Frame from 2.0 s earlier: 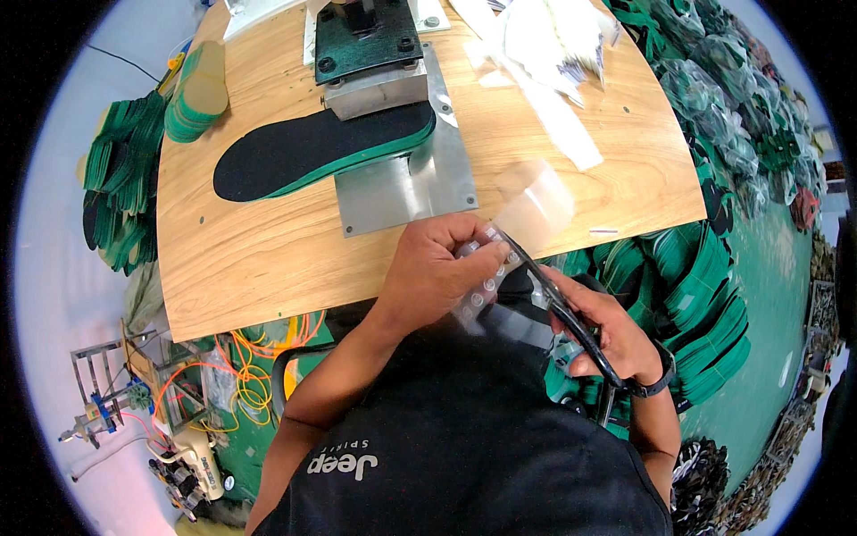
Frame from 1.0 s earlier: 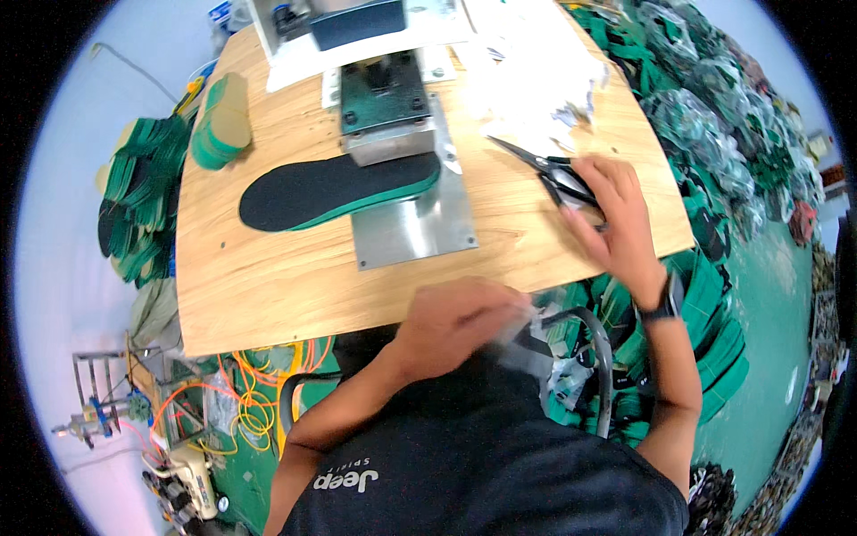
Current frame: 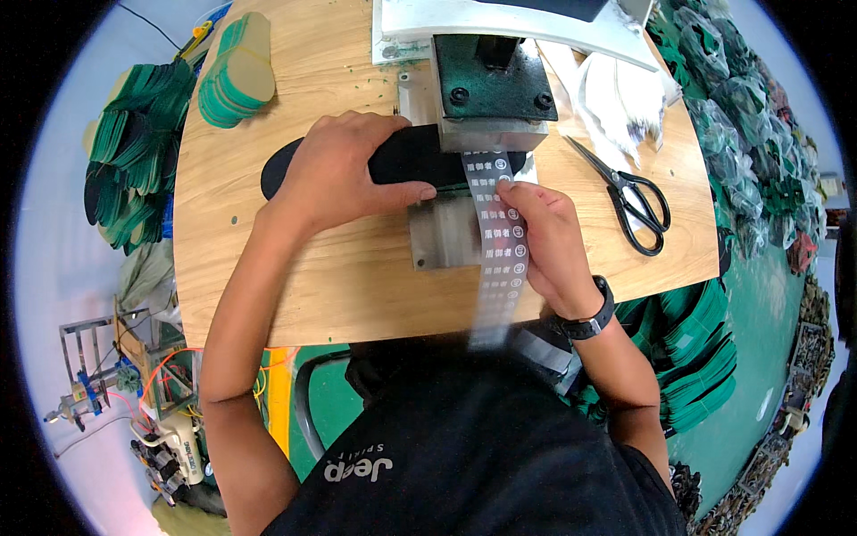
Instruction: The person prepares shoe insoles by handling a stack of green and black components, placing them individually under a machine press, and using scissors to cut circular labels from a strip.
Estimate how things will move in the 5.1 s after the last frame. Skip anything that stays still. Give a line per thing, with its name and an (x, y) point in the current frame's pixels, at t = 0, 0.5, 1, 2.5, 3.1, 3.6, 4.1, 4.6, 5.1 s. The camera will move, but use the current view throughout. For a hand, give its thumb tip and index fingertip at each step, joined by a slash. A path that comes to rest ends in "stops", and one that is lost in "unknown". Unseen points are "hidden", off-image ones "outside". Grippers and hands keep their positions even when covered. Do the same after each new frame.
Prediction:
clear printed label strip: (501, 241) (496, 244) (496, 246) (499, 248) (521, 259) (499, 246) (491, 250) (530, 244) (496, 244)
left hand: (412, 192)/(402, 123) (414, 187)/(400, 122) (419, 194)/(401, 124) (358, 157)/(363, 148) (402, 179)/(395, 122) (378, 121)/(386, 121) (388, 149)/(384, 139) (396, 174)/(397, 126) (355, 139)/(365, 135)
right hand: (505, 188)/(492, 205) (505, 184)/(493, 198) (503, 184)/(489, 200) (508, 178)/(500, 198) (550, 196)/(533, 212) (509, 176)/(502, 200) (500, 173)/(494, 205) (561, 179)/(543, 193) (502, 176)/(498, 206)

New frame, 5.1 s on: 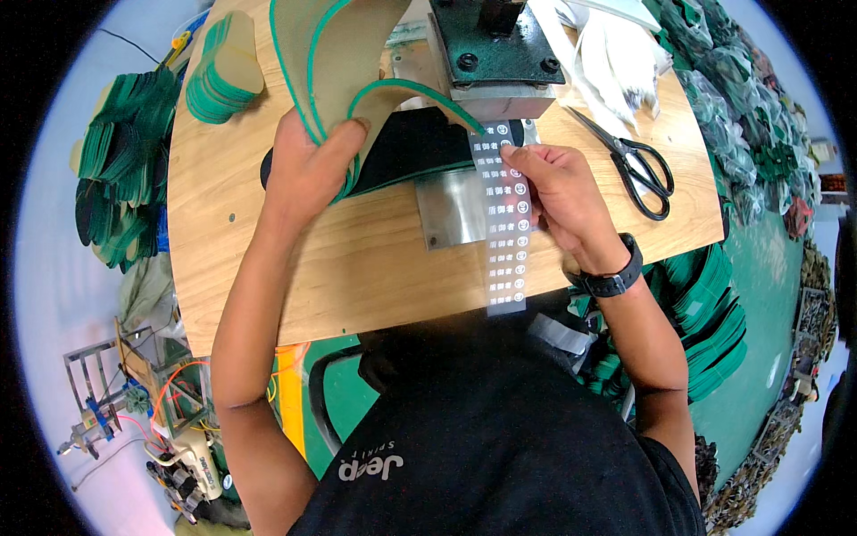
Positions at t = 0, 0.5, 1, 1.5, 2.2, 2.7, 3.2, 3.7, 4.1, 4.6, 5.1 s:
clear printed label strip: (508, 217) (502, 215) (529, 184) (499, 183) (522, 197) (506, 202) (502, 210) (524, 196) (502, 200) stops
stack of green and black insoles: (382, 141) (396, 140) (377, 139) (367, 144) (388, 141) (359, 143) (397, 142) (365, 137) (348, 147) (397, 141) (356, 137)
left hand: (355, 119)/(364, 116) (415, 165)/(411, 88) (363, 134)/(364, 104) (346, 125)/(347, 117) (403, 165)/(389, 121) (351, 132)/(359, 101) (401, 167)/(390, 92) (370, 142)/(367, 109) (343, 139)/(348, 107) (404, 173)/(389, 90) (364, 144)/(357, 115)
right hand: (507, 148)/(506, 179) (509, 151)/(510, 184) (537, 149)/(531, 174) (505, 155)/(508, 183) (547, 154)/(535, 174) (503, 157)/(504, 187) (507, 158)/(508, 190) (541, 151)/(533, 179) (503, 155)/(508, 185) (508, 163)/(511, 194) (508, 162)/(511, 191)

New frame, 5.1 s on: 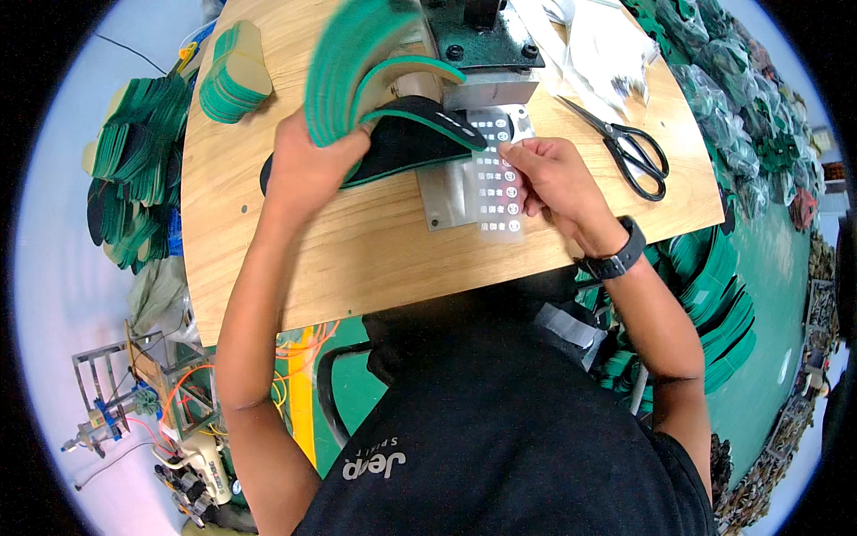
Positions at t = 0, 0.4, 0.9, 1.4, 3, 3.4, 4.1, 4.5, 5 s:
clear printed label strip: (498, 181) (499, 184) (492, 183) (505, 157) (542, 148) (490, 165) (488, 168) (487, 176) (483, 161)
stack of green and black insoles: (362, 127) (352, 119) (402, 118) (359, 120) (387, 120) (335, 111) (330, 108) (329, 98) (348, 109)
left hand: (369, 133)/(362, 108) (349, 122)/(345, 112) (396, 160)/(381, 81) (365, 135)/(354, 103) (387, 165)/(376, 99) (337, 129)/(328, 111) (332, 127)/(323, 117) (336, 131)/(324, 118) (355, 138)/(340, 96)
right hand: (505, 148)/(509, 175) (494, 147)/(504, 176) (501, 150)/(505, 180) (514, 148)/(512, 176) (558, 137)/(550, 159) (498, 150)/(506, 180) (492, 148)/(507, 182) (494, 152)/(507, 185) (496, 157)/(508, 185)

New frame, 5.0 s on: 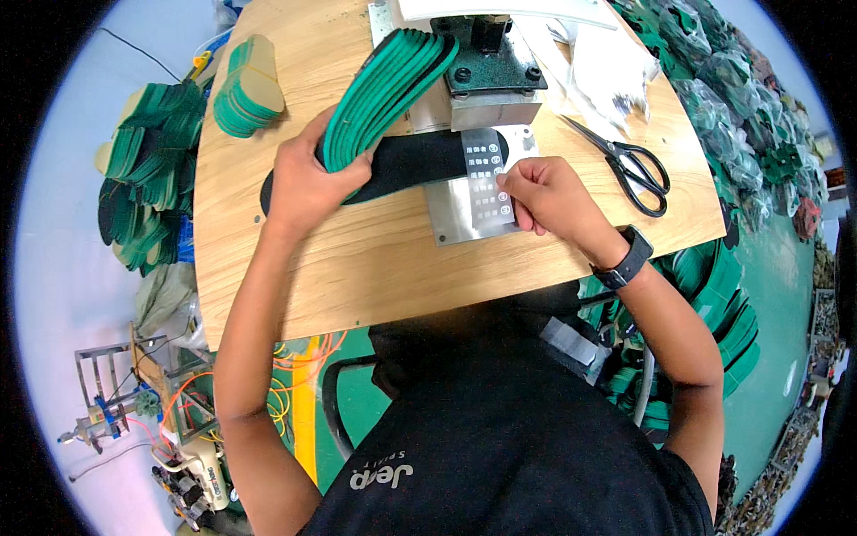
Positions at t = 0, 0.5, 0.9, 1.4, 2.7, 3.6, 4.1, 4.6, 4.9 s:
clear printed label strip: (487, 181) (526, 161) stops
stack of green and black insoles: (362, 131) (367, 161) (339, 202) (321, 239) (680, 139) (688, 165) stops
stack of green and black insoles: (249, 87) (249, 87) (249, 87) (249, 87) (218, 140) (453, 329) (481, 288) (416, 243) (404, 253)
left hand: (366, 157)/(352, 116) (354, 187)/(337, 133) (341, 254)/(324, 179) (287, 285)/(233, 234) (205, 156)/(195, 141) (382, 379)/(396, 293) (404, 350)/(437, 272) (342, 297)/(314, 209) (326, 299)/(285, 227)
right hand: (500, 177)/(512, 204) (582, 184)/(587, 182) (341, 248)/(300, 181) (366, 279)/(358, 221) (690, 145)/(704, 124) (624, 448)/(594, 435) (489, 307)/(447, 231) (492, 261)/(487, 186) (474, 272)/(473, 196)

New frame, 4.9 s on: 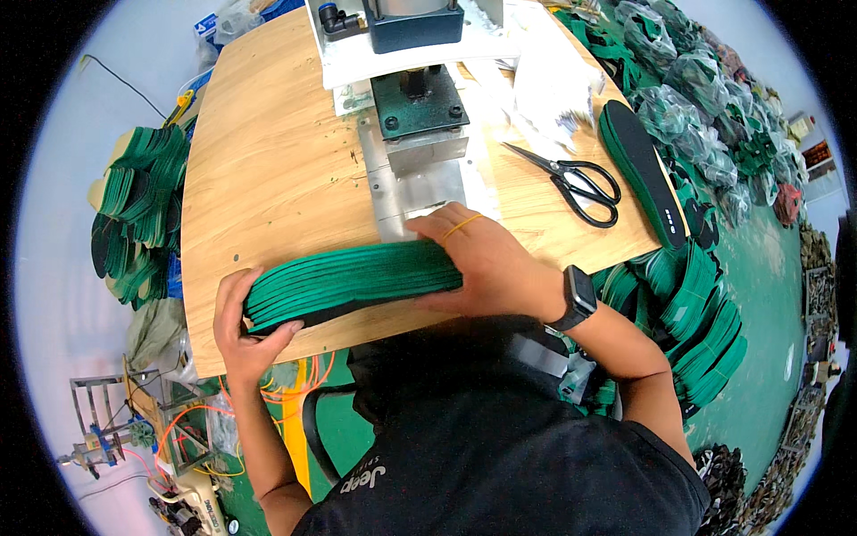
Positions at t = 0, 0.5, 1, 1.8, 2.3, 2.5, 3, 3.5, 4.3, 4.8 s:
stack of green and black insoles: (359, 281) (434, 244) (380, 276) (381, 269) (385, 275) (386, 274) (386, 246) (381, 245) (380, 247) (374, 235)
left hand: (298, 326)/(258, 263) (373, 298)/(347, 224) (332, 323)/(287, 260) (332, 318)/(296, 263) (331, 322)/(296, 270) (326, 321)/(298, 267) (296, 261)/(282, 229) (325, 316)/(290, 237) (320, 316)/(279, 231) (311, 295)/(265, 213)
right hand: (423, 295)/(414, 226) (510, 260)/(524, 205) (458, 289)/(460, 232) (454, 279)/(455, 216) (474, 272)/(462, 211) (479, 271)/(470, 204) (470, 230)/(483, 193) (475, 261)/(480, 179) (478, 262)/(484, 184) (475, 241)/(469, 185)

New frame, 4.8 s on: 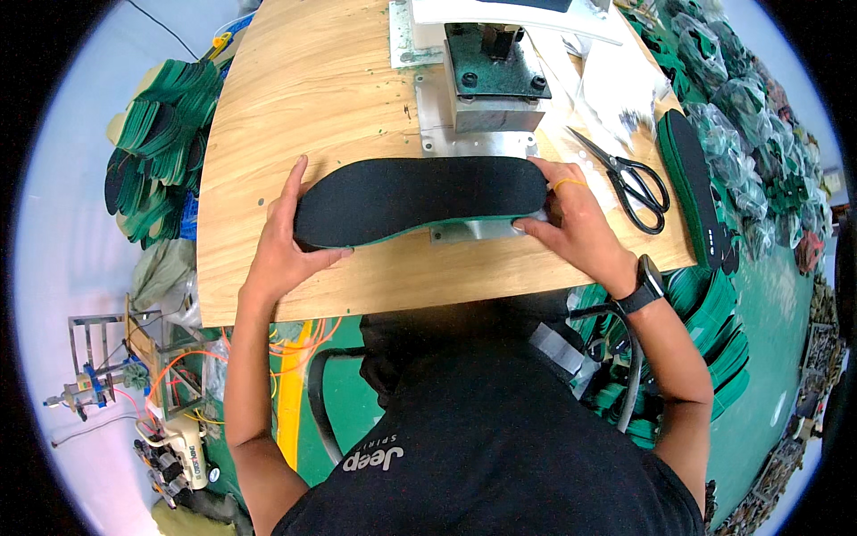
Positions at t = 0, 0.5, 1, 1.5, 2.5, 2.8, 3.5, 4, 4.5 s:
black scissors: (623, 176) (623, 176) (623, 176) (623, 176) (637, 293) (599, 319) (592, 325) (612, 182) (588, 166)
clear printed label strip: (527, 160) (527, 160) (554, 189) (572, 216) (536, 248) (533, 251) (529, 292) (607, 351) (508, 273)
stack of green and black insoles: (419, 197) (404, 155) stops
left hand: (338, 252)/(299, 158) (333, 208)/(299, 117) (285, 207)/(248, 150) (543, 221)/(536, 239) (527, 232)/(533, 242) (527, 225)/(532, 234) (538, 268)/(533, 271) (582, 340)/(574, 337) (484, 253)/(506, 238)
right hand: (524, 222)/(529, 162) (499, 170)/(508, 128) (552, 185)/(562, 145) (593, 225)/(606, 225) (622, 330)/(631, 259) (609, 374)/(586, 297) (592, 368)/(579, 319) (625, 213)/(640, 174) (512, 283)/(510, 291)

